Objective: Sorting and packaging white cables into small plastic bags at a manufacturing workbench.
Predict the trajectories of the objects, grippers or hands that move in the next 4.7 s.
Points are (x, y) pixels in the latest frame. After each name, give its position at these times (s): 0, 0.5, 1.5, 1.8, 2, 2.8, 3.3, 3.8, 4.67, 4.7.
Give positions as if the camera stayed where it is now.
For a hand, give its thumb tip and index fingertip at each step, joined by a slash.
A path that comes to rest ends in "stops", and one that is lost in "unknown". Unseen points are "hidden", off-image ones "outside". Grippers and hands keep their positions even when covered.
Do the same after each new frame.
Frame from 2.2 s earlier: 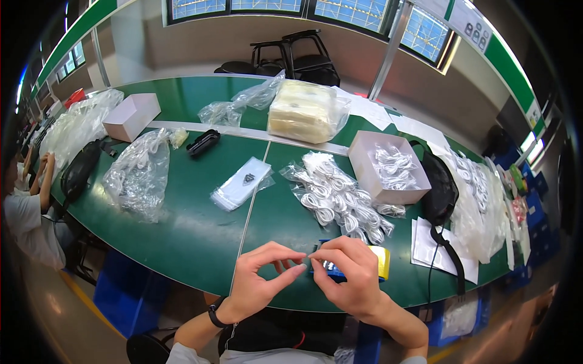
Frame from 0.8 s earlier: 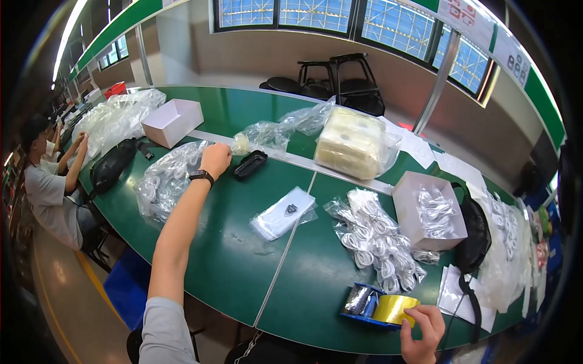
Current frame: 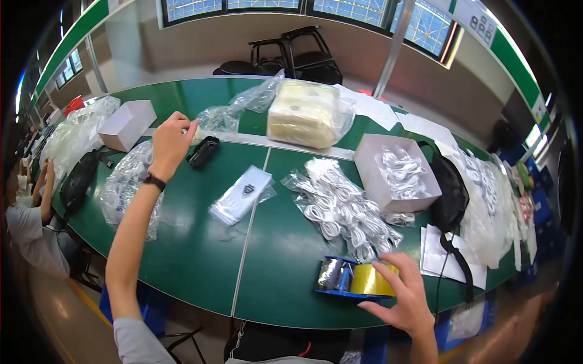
blue tape dispenser with yellowish tape roll: (357, 279) (357, 279) (358, 272) (362, 269) (368, 272) (382, 278) (379, 286) (376, 289) (371, 298) (372, 298)
left hand: (197, 124)/(192, 128) (318, 269)/(313, 266) (331, 261)/(326, 263) (330, 263)/(323, 267) (329, 269)/(323, 273) (333, 284)/(334, 292) (325, 291)/(320, 301) (324, 293)/(320, 303) (317, 298)/(310, 306) (316, 297)/(310, 306)
right hand: (371, 299)/(381, 267) (368, 300)/(392, 251) (370, 292)/(392, 256) (381, 278)/(394, 253) (392, 276)/(397, 253) (412, 278)/(400, 259) (409, 292)/(404, 267) (396, 301)/(400, 271) stops

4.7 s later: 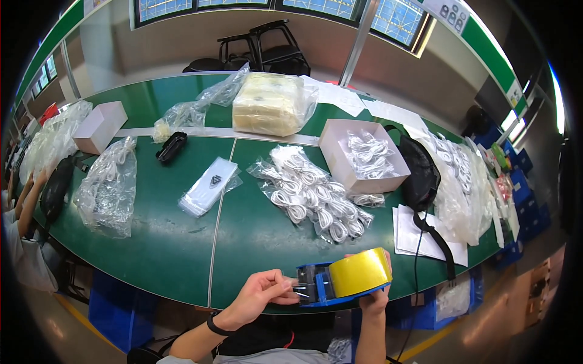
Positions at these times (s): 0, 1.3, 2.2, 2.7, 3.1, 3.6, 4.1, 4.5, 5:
blue tape dispenser with yellowish tape roll: (344, 278) (338, 274) (350, 262) (332, 268) (319, 263) (327, 265) (309, 314) (309, 330) (319, 338)
left hand: (287, 281)/(282, 290) (266, 272)/(263, 283) (276, 268)/(270, 279) (264, 267)/(257, 275) (263, 269)/(254, 276) (251, 278)/(239, 280) (225, 308)/(218, 305) (232, 336)/(220, 332) (228, 349)/(212, 347)
right hand: (369, 282)/(371, 251) (361, 273)/(364, 248) (386, 249)/(368, 233) (356, 264)/(349, 267) (346, 266)/(333, 263) (362, 260)/(344, 249) (343, 291)/(304, 281) (318, 316)/(305, 315) (345, 333)/(345, 330)

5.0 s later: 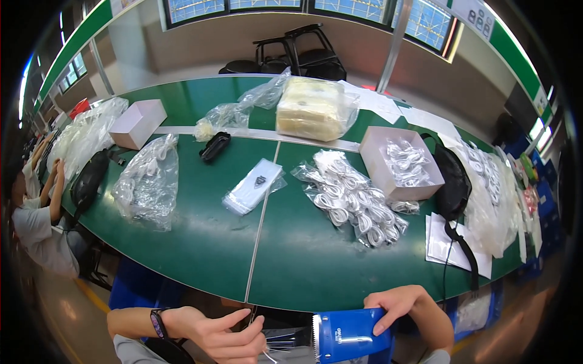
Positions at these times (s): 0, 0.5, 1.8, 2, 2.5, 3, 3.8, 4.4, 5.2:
blue tape dispenser with yellowish tape roll: (351, 337) (379, 311) (399, 304) (389, 303) (397, 286) (413, 284) (417, 287) (409, 282) (370, 296)
left hand: (264, 343)/(249, 341) (263, 328)/(249, 324) (228, 275)/(227, 278) (202, 240)/(205, 240) (203, 275)/(207, 277) (216, 278)/(215, 280) (163, 249)/(167, 253) (173, 265)/(178, 263) (147, 239)/(150, 238)
right hand: (374, 334)/(373, 332) (400, 315)/(397, 310) (416, 306)/(421, 298) (408, 313)/(396, 313) (412, 290)/(402, 290) (429, 290)/(431, 285) (436, 292)/(433, 287) (425, 271)/(414, 282) (377, 266)/(372, 291)

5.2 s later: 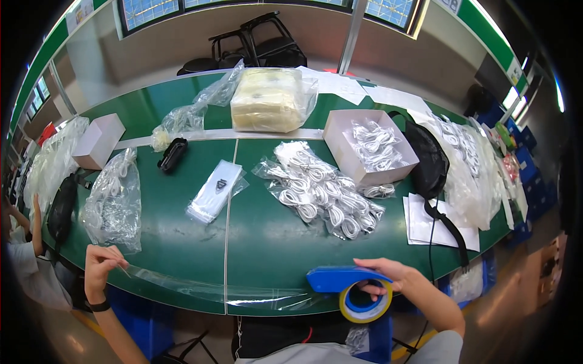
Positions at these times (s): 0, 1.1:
blue tape dispenser with yellowish tape roll: (353, 289) (361, 278)
left hand: (118, 264)/(121, 263) (144, 240)/(148, 244)
right hand: (357, 257)/(355, 284) (380, 277)/(380, 280)

